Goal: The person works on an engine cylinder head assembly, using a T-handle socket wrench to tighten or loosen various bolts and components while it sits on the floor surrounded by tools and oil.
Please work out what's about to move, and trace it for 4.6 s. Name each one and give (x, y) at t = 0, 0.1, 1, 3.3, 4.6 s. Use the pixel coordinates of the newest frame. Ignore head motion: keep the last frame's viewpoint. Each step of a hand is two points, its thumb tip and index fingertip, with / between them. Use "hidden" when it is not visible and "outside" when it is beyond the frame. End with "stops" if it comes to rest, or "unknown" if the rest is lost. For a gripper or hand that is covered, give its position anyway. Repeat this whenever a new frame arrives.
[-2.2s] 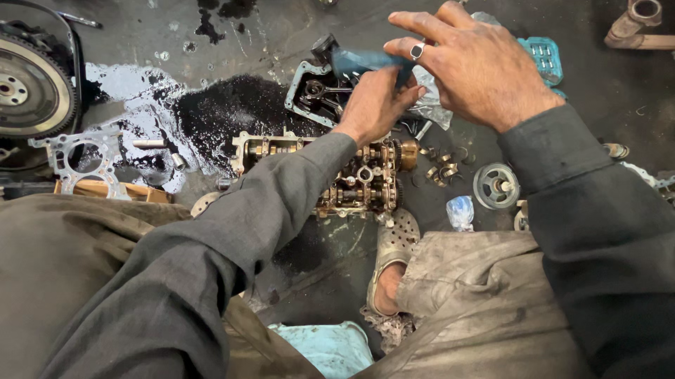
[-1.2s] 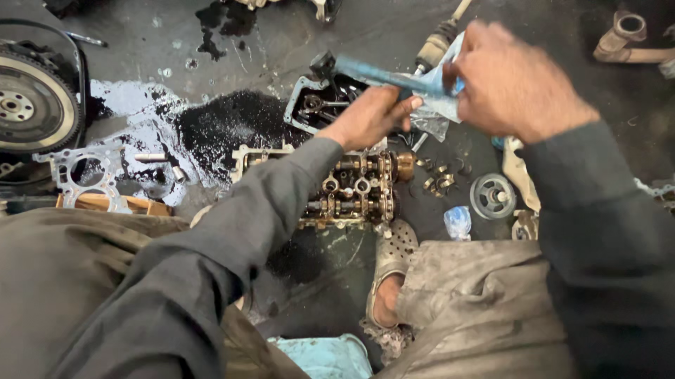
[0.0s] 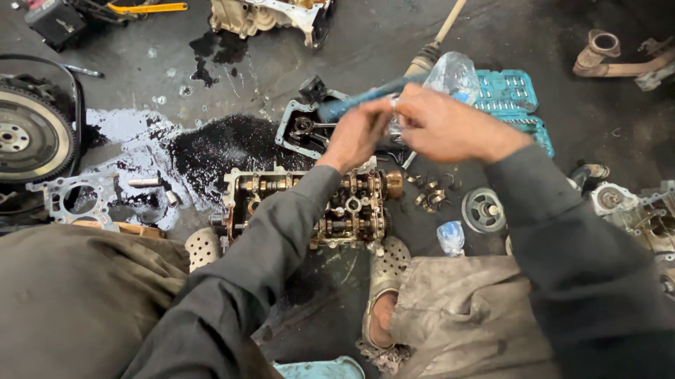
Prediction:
blue T-handle socket wrench: (378, 101) (395, 97) (396, 108) (397, 109) (370, 129)
left hand: (394, 112)/(398, 108) (402, 115)/(394, 111) (449, 221)/(444, 216) (401, 89)/(417, 69) (365, 168)/(358, 163)
right hand: (405, 137)/(368, 112) (414, 121)/(388, 89) (381, 111)/(428, 105) (385, 109)/(397, 109) (384, 138)/(370, 119)

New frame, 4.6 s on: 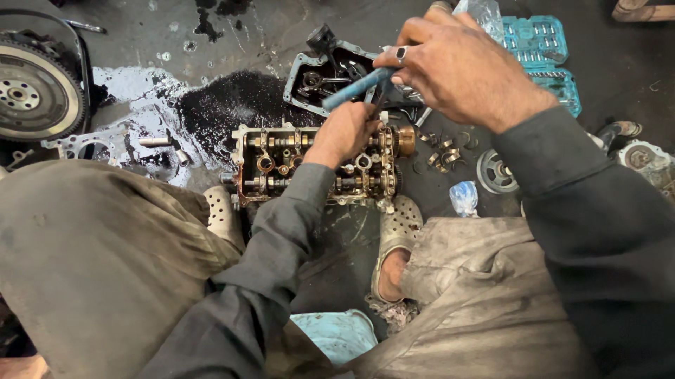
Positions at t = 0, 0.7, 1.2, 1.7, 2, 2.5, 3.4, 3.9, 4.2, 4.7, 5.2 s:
blue T-handle socket wrench: (384, 80) (381, 85) (392, 87) (391, 73) (397, 70) (394, 80) (467, 105) (385, 75) (382, 70) (383, 75) (394, 71)
left hand: (379, 125)/(372, 121) (379, 123)/(372, 121) (400, 113)/(391, 110) (418, 89)/(400, 92) (410, 89)/(398, 88) (416, 91)/(405, 96) (436, 129)/(428, 121) (397, 86)/(388, 82) (399, 86)/(387, 80) (402, 83)/(390, 69) (398, 88)/(393, 85)
right hand: (397, 83)/(383, 64) (392, 86)/(373, 80) unknown

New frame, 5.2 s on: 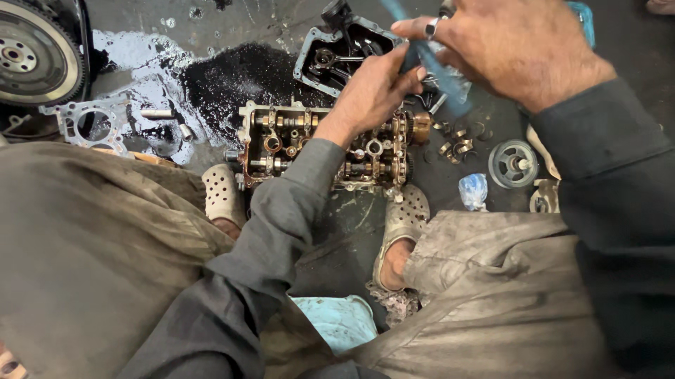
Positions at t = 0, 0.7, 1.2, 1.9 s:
left hand: (417, 74)/(411, 70) (421, 80)/(409, 64) (405, 30)/(407, 26) (431, 14)/(421, 51)
right hand: (432, 55)/(411, 21) (413, 64)/(417, 29) (409, 70)/(398, 56) (417, 54)/(408, 53)

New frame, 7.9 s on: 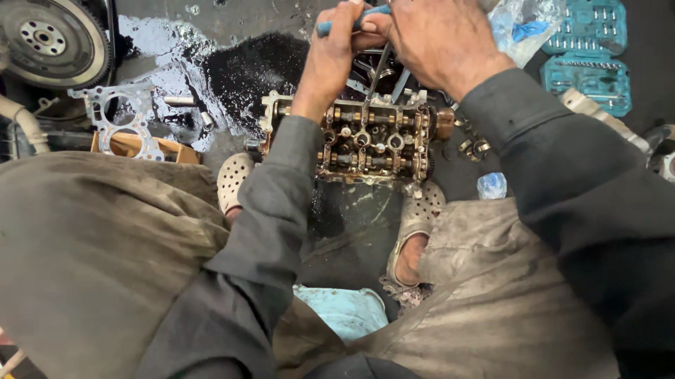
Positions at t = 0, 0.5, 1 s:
left hand: (351, 3)/(371, 23) outside/(383, 7) (383, 94)/(379, 97)
right hand: (373, 18)/(398, 10) (362, 6)/(371, 25) (372, 20)/(384, 5)

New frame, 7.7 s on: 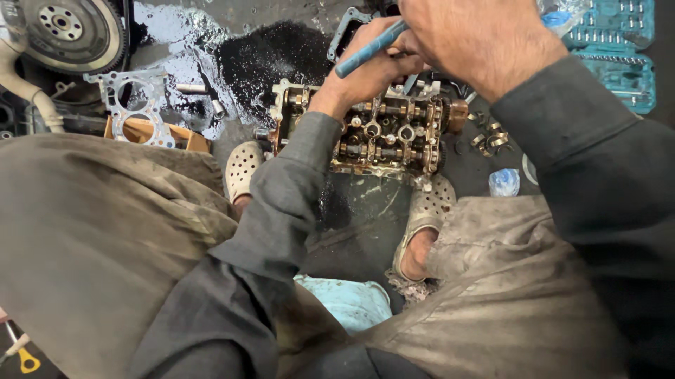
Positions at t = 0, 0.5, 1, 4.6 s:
blue T-handle socket wrench: (394, 42) (399, 49) (405, 46) (355, 9)
left hand: (429, 66)/(426, 56) (385, 15)/(397, 11) (392, 1)/(408, 15) (386, 35)/(379, 16)

